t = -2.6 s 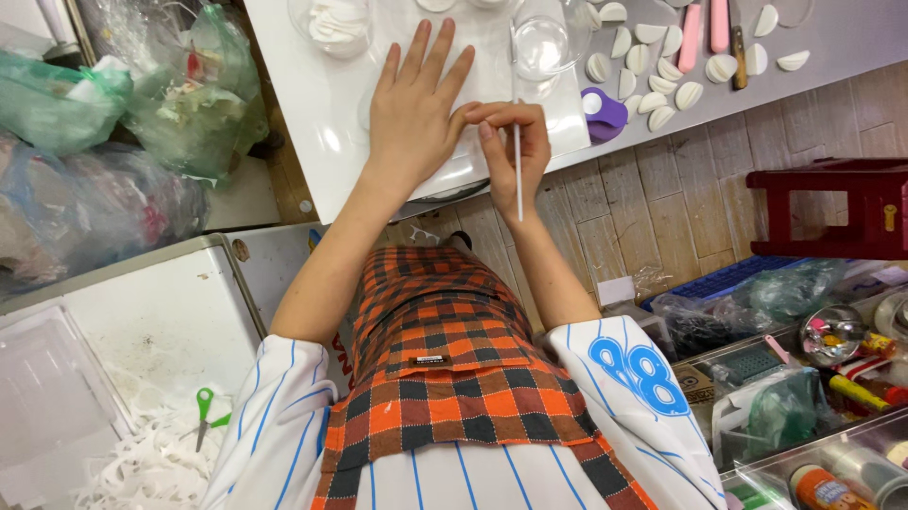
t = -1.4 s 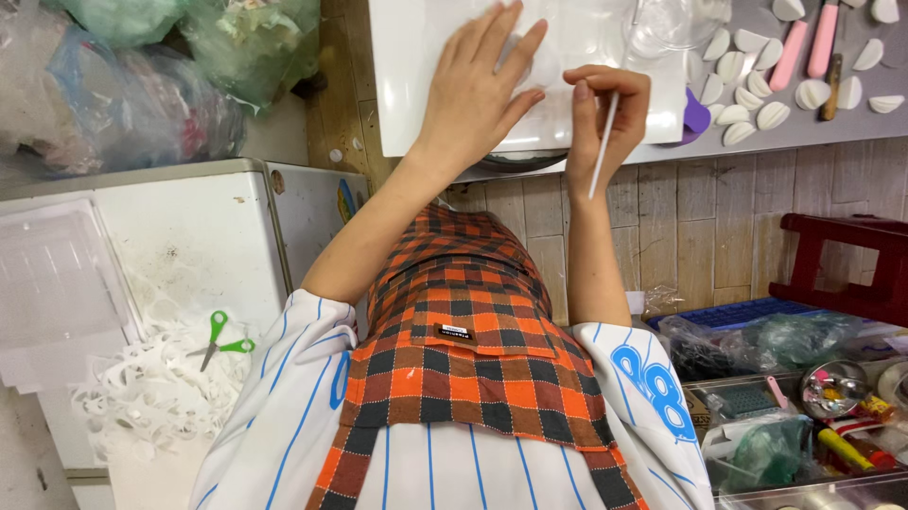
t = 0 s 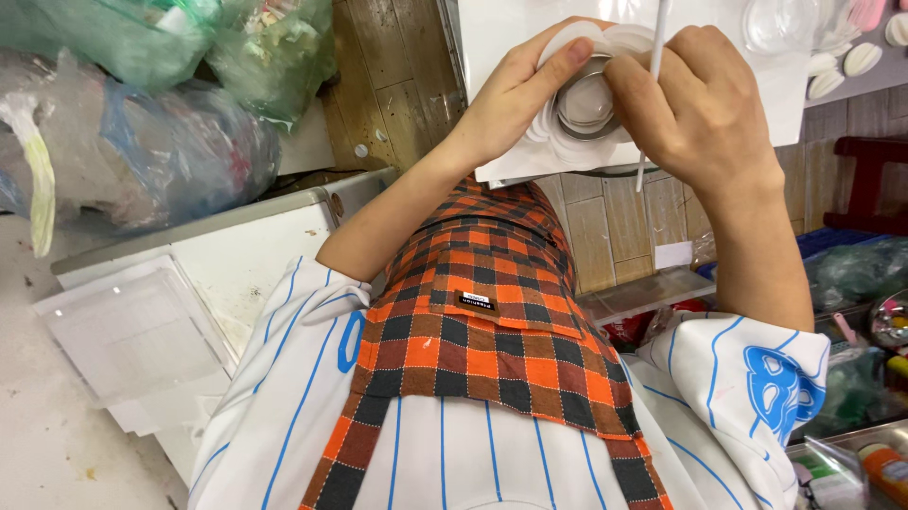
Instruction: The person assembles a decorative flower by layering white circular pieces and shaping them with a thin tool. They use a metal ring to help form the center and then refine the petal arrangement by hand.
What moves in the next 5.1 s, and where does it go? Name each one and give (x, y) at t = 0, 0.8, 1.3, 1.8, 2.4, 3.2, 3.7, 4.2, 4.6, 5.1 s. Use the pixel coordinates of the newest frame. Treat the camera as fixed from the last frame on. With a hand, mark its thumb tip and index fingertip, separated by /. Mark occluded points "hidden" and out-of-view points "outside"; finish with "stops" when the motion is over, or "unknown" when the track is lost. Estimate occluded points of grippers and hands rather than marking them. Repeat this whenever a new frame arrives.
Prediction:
white layered flower: (567, 57) (599, 73) (604, 75) (604, 57) (628, 77) (622, 65) (619, 53) (599, 13) (608, 31) (529, 80)
metal ring cutter: (586, 99) (623, 125) (627, 124) (641, 99) (643, 139) (646, 110) (630, 136) (621, 151) (647, 129) (647, 129)
thin white-handled brush: (655, 64) (691, 82) (704, 79) (719, 97) (744, 97) (751, 108) (733, 91) (700, 102) (759, 103) (653, 74)
left hand: (580, 47)/(617, 38) (601, 81)/(622, 47) (608, 66)/(621, 42) (615, 123)/(581, 27) (598, 98)/(624, 57) (611, 147)/(589, 45) (461, 82)/(537, 47) (558, 112)/(537, 43) (564, 127)/(559, 55) (449, 68)/(523, 31)
right hand: (635, 78)/(627, 67) (628, 84)/(651, 81) (644, 80)/(653, 81) (657, 62)/(672, 71) (657, 91)/(667, 88) (690, 59)/(700, 70) (668, 104)/(681, 117) (640, 119)/(652, 120) (663, 94)/(702, 70) (588, 99)/(635, 10)

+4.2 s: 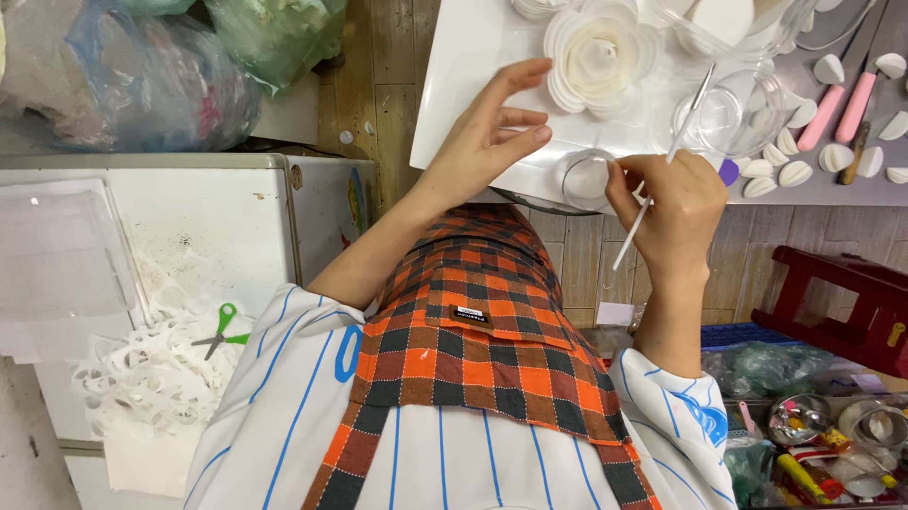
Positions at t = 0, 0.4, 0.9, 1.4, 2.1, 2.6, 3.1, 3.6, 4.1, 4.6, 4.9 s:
white layered flower: (599, 57) (602, 73) (524, 98) (533, 128) (550, 122) (557, 143) (545, 125) (532, 121) (550, 125) stops
metal ring cutter: (589, 180) (613, 161) stops
thin white-handled brush: (667, 160) (714, 172) (632, 122) (832, 120) (801, 237) (694, 198) (635, 240) (800, 125) (790, 252) (626, 248) (577, 249)
left hand: (544, 135)/(539, 69) (545, 149)/(555, 82) (453, 66)/(529, 53) (496, 95)/(564, 66) (481, 94)/(561, 80) (494, 136)/(583, 76) (487, 136)/(560, 57) (442, 79)/(566, 60) (479, 64)/(581, 38) (482, 74)/(586, 54) (484, 73)/(590, 54)
right hand: (613, 162)/(623, 166) (637, 144)/(674, 130) (572, 129)/(629, 60) (812, 76)/(795, 114) (757, 215)/(780, 191) (621, 174)/(669, 162) (574, 203)/(616, 200) (776, 121)/(779, 139) (757, 232)/(765, 212) (550, 221)/(594, 206) (505, 247)/(551, 198)

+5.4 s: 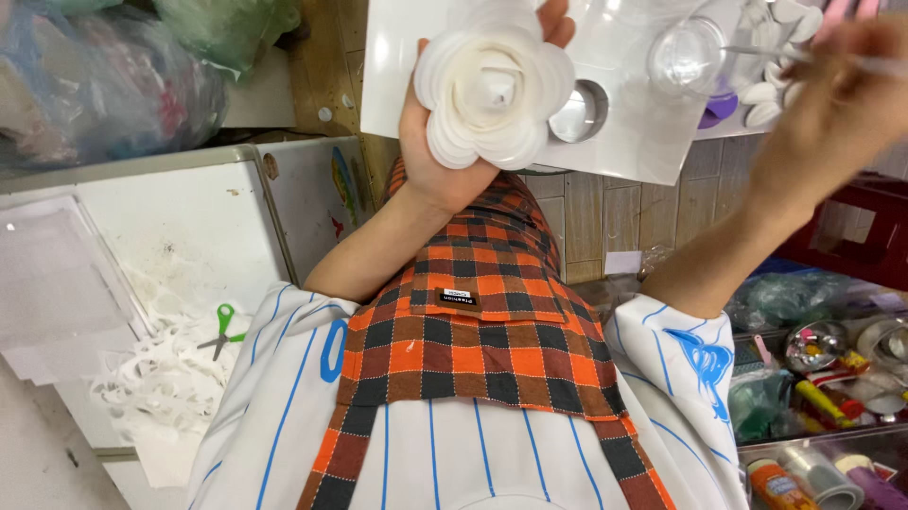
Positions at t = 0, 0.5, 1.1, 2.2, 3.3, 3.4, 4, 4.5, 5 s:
white layered flower: (491, 85) (501, 89) (525, 97) (547, 122) (525, 103) (525, 105) (545, 113) (534, 110) (521, 90)
thin white-handled brush: (816, 58) (797, 43) (614, 203) (691, 131) (810, 33) (776, 46) (726, 185) (682, 166) (587, 229)
left hand: (423, 31)/outside (438, 37)/(545, 5) (486, 47)/(572, 13) (516, 70)/(589, 58) (457, 48)/(554, 35) (454, 50)/(553, 34) (498, 61)/(579, 47) (490, 57)/(568, 41) (481, 47)/(549, 27)
right hand: (803, 55)/(792, 66) (792, 34)/(762, 46) (508, 202)/(550, 166) (590, 127)/(609, 95) (798, 27)/(785, 23) (758, 20)/(745, 45) (697, 207)/(673, 145) (613, 161)/(625, 119) (515, 215)/(557, 183)

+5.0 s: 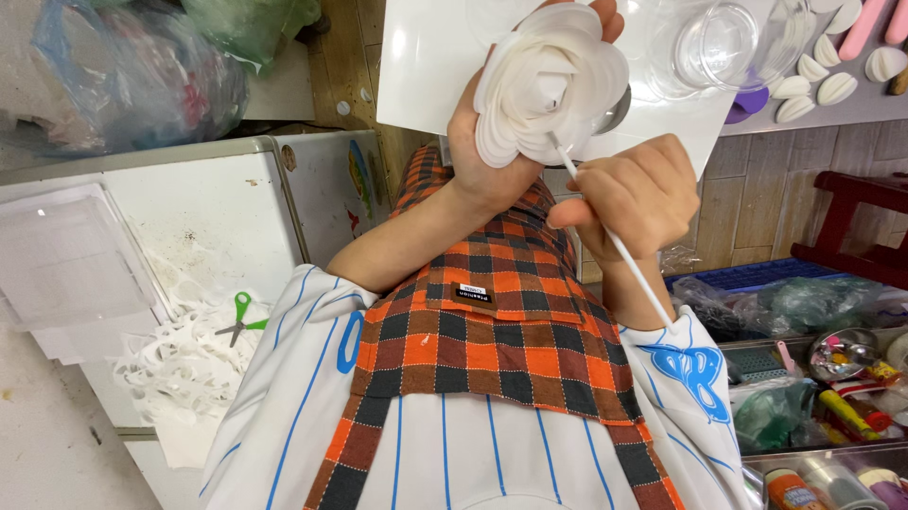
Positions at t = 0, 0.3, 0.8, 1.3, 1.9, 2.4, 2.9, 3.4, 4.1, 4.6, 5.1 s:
white layered flower: (548, 85) (557, 90) (562, 110) (544, 77) (532, 77) (535, 90) (541, 87) (551, 91) (567, 107) (564, 105) (557, 100)
thin white-handled brush: (610, 229) (610, 212) (693, 149) (811, 188) (857, 118) (729, 218) (630, 213) (569, 223) (721, 161) (693, 179) (633, 178)
left hand: (508, 39)/(580, 20) (510, 46)/(582, 31) (530, 68)/(604, 58) (472, 36)/outside (449, 29)/(554, 0) (465, 32)/(563, 4) (470, 36)/outside (494, 41)/(580, 30) (523, 56)/(610, 55) (521, 54)/(602, 53) (528, 58)/(600, 61)
right hand: (537, 213)/(580, 182) (519, 195)/(556, 152) (550, 131)/(617, 90) (770, 202)/(766, 144) (837, 103)/(822, 97) (697, 209)/(686, 164) (574, 176)/(599, 154) (493, 197)/(534, 158) (612, 149)/(638, 104) (591, 181)/(603, 134) (538, 179)/(580, 139)

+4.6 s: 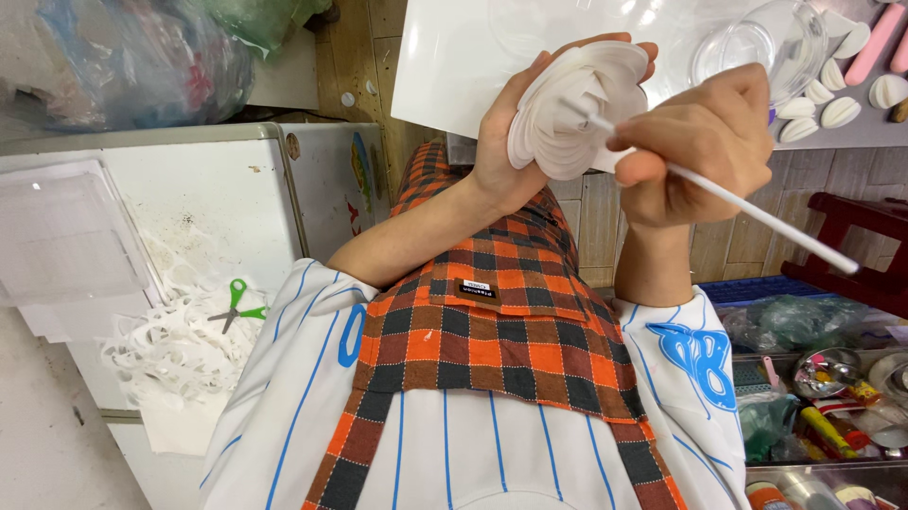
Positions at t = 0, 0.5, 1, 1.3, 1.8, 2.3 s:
white layered flower: (575, 108) (568, 103) (562, 97) (553, 84) (529, 81) (523, 75)
thin white-handled brush: (702, 183) (641, 180) (678, 185) (603, 240) (589, 213) (685, 210)
left hand: (534, 55)/(615, 57) (541, 60)/(612, 66) (510, 47)/(592, 37) (499, 45)/(575, 28) (473, 86)/(534, 39) (463, 48)/(520, 20)
right hand: (601, 180)/(613, 135) (548, 177)/(591, 140) (607, 164)/(642, 130) (535, 199)/(590, 170) (530, 206)/(562, 166) (660, 160)/(684, 141)

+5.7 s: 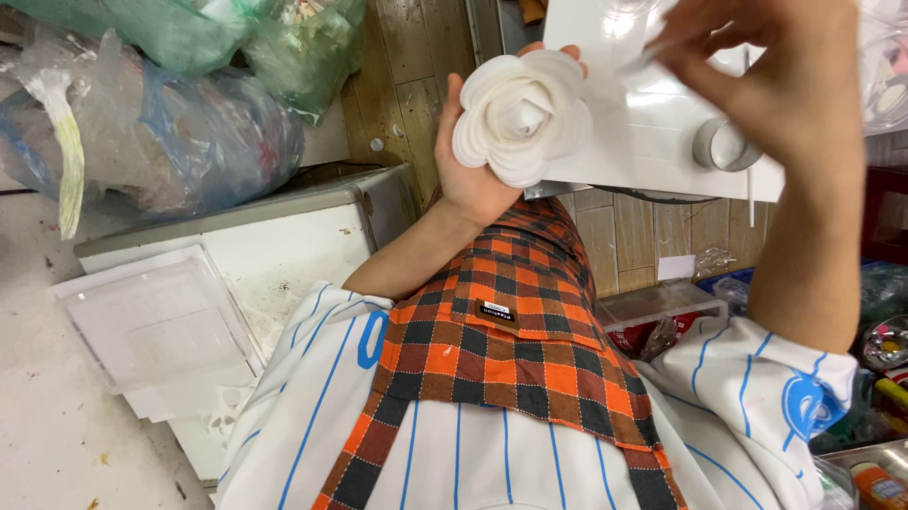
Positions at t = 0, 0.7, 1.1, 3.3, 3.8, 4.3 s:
white layered flower: (521, 116) (541, 120) (545, 123) (516, 138) stops
small white petal piece: hidden (660, 108) (567, 102) hidden hidden hidden
left hand: (451, 73)/(542, 52) (467, 86)/(559, 66) (479, 99)/(558, 74) (458, 99)/(539, 67) (466, 98)/(547, 71) (463, 93)/(544, 69)

